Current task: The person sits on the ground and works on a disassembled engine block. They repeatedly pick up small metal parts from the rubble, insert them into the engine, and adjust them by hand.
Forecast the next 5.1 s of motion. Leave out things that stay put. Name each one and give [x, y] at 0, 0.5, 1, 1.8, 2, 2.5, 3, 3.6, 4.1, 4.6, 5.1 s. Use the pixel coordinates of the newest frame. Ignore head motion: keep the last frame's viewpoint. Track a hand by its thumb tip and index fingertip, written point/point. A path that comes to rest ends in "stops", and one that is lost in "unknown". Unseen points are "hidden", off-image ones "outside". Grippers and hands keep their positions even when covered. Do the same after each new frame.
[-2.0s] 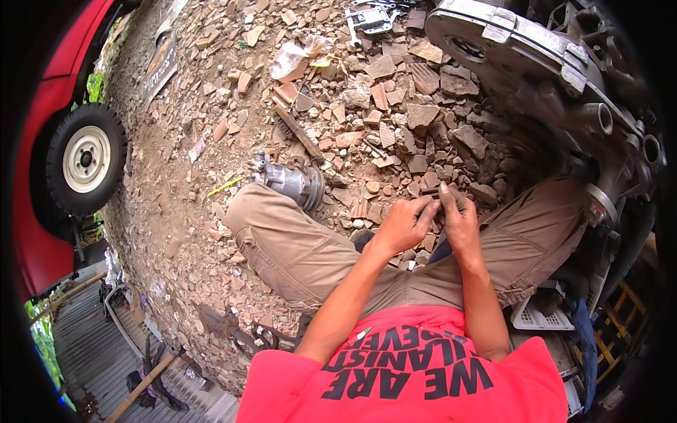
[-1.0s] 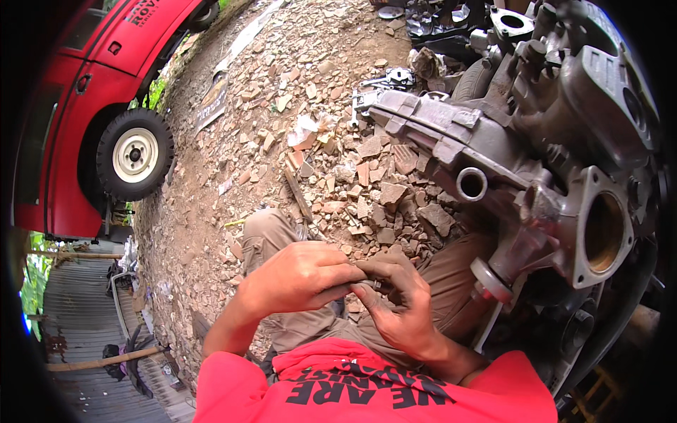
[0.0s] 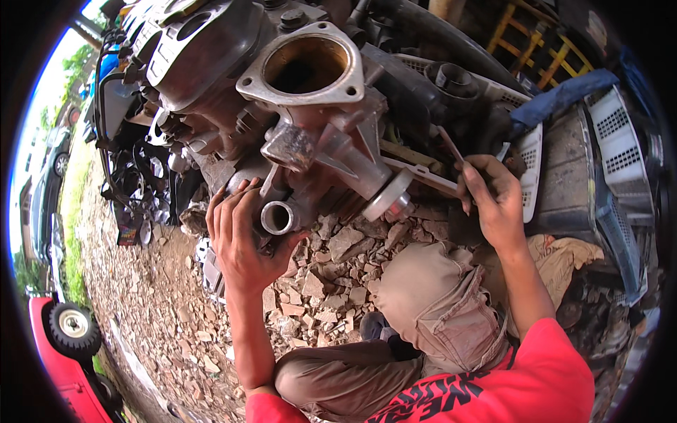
long steel bolt: [450, 145] [406, 120] [397, 126] [380, 116] [384, 117] [377, 104] [384, 107] [377, 101] [382, 108] [374, 140] [367, 143]
left hand: [309, 229]/[255, 189] [298, 220]/[247, 185] [297, 223]/[235, 192] [283, 232]/[221, 203] [282, 231]/[223, 203] [296, 227]/[230, 197] [302, 224]/[233, 194] [297, 225]/[230, 193] stops
right hand: [467, 165]/[459, 167] [426, 142]/[417, 146] [415, 147]/[406, 151] [400, 141]/[396, 144] [402, 140]/[405, 133] [383, 116]/[387, 108] [392, 120]/[396, 105] [385, 110]/[390, 126] [400, 122]/[397, 137] [395, 160]/[395, 166] [381, 166]/[385, 161]

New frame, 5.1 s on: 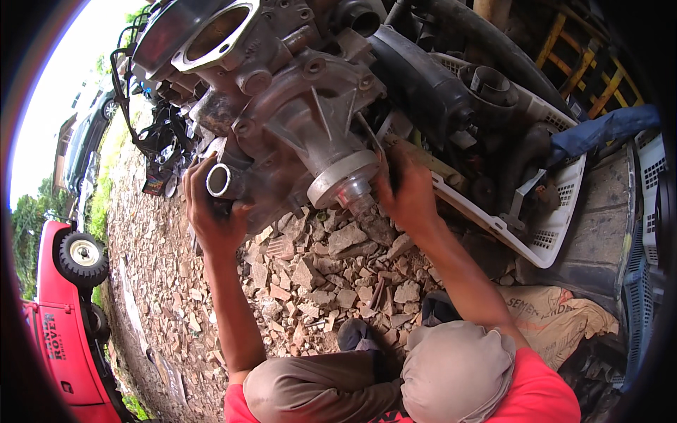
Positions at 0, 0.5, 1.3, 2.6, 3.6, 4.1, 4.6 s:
right hand: [380, 160]/[388, 157] [376, 142]/[386, 147] [365, 134]/[376, 136] [367, 119]/[374, 131] [374, 108]/[359, 126] [382, 108]/[359, 125] [377, 107]/[348, 119]

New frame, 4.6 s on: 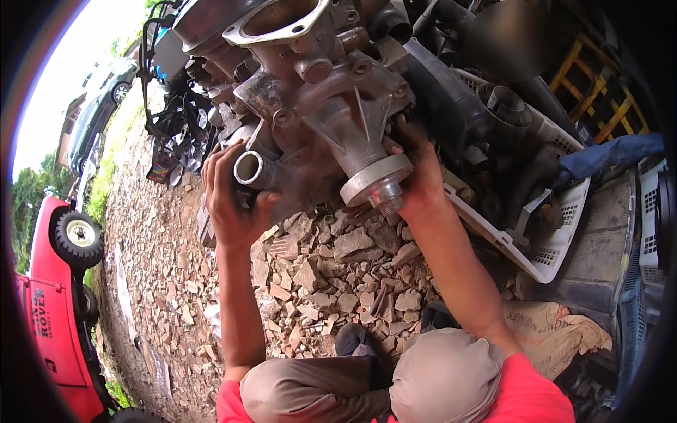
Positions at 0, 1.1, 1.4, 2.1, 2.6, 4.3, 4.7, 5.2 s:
left hand: [286, 192]/[241, 147] [284, 193]/[237, 148] [283, 194]/[238, 149] [280, 193]/[236, 144] [275, 193]/[232, 147] stops
right hand: [403, 117]/[375, 124] [393, 125]/[390, 135] [391, 136]/[401, 123] [383, 136]/[399, 122] [384, 135]/[400, 127] [385, 131]/[396, 123] [385, 131]/[395, 122] [382, 129]/[391, 125]

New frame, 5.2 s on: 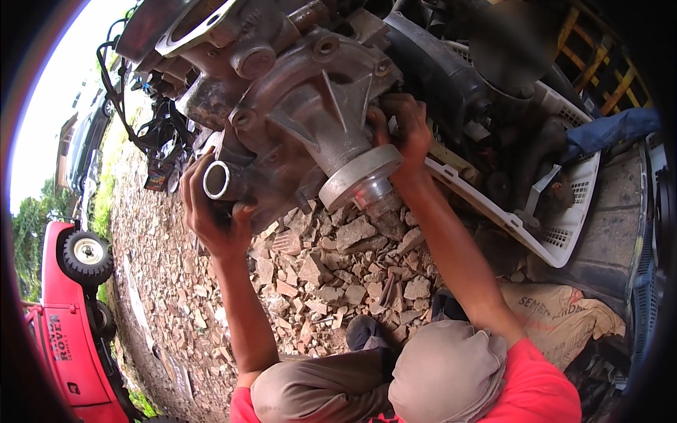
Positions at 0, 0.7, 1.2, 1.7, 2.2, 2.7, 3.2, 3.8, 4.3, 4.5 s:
left hand: [253, 201]/[210, 155] [268, 201]/[211, 156] [264, 199]/[212, 155] [269, 208]/[207, 182] [309, 304]/[307, 299] [337, 321]/[335, 314] [310, 315]/[307, 315] [329, 319]/[325, 312] [308, 321]/[301, 314] [329, 324]/[323, 313]
right hand: [371, 112]/[380, 107] [377, 117]/[383, 104] [373, 116]/[384, 107] [377, 165]/[388, 151] [429, 297]/[428, 285] [360, 303]/[356, 294] [378, 296]/[374, 294] [358, 308]/[360, 305] [361, 306]/[362, 302] [381, 299]/[372, 286]

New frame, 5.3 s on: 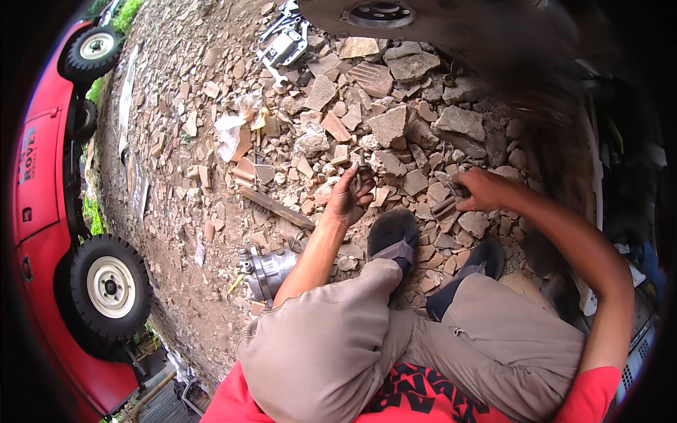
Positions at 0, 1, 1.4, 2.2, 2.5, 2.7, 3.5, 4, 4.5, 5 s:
long steel bolt: [456, 189] [428, 145] [429, 144] [431, 141] [442, 157] hidden hidden hidden [464, 142] [634, 138]
hex-head steel bolt: [358, 182] [387, 174] [387, 172] [390, 171] [388, 175] [393, 167] [400, 148] [395, 145] [430, 135] hidden
left hand: [353, 165]/[364, 169] [381, 164]/[400, 164] [387, 164]/[400, 161] [382, 160]/[398, 154] [373, 160]/[391, 160] [380, 156]/[397, 156] [412, 150]/[409, 142] [413, 146]/[405, 141] [456, 136]/[446, 121] unknown
right hand: [459, 206]/[461, 188] [430, 157]/[419, 154] [432, 158]/[415, 153] [426, 158]/[428, 161] [426, 140]/[428, 156] [428, 141]/[428, 148] [423, 168]/[424, 149] [429, 149]/[427, 141] [479, 169]/[476, 153] [643, 172]/[637, 147]

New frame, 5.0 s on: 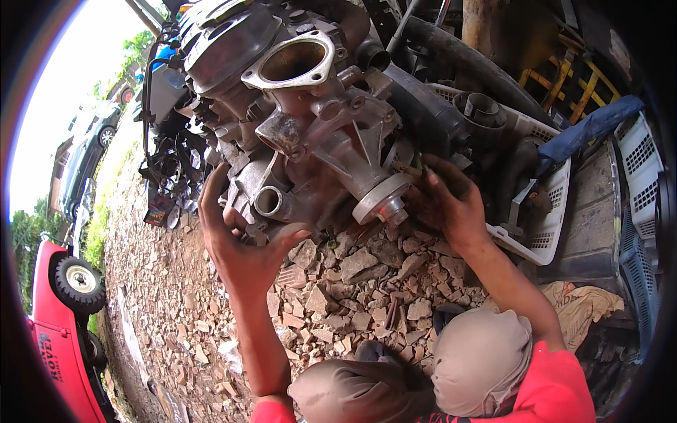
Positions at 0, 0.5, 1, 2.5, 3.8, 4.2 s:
long steel bolt: [408, 169] [415, 128] [402, 133] hidden [392, 117] [390, 119]
hex-head steel bolt: [237, 233] [245, 231] [234, 218] [268, 195] [237, 219] [233, 223]
left hand: [310, 225]/[226, 168] [302, 228]/[256, 172] [300, 220]/[248, 188] [311, 189]/[270, 172] [298, 203]/[251, 190] [292, 210]/[247, 194]
right hand: [431, 177]/[423, 163] [430, 141]/[409, 125] [420, 148]/[398, 136] [405, 123]/[410, 108] [401, 130]/[399, 120] [392, 131]/[401, 122]

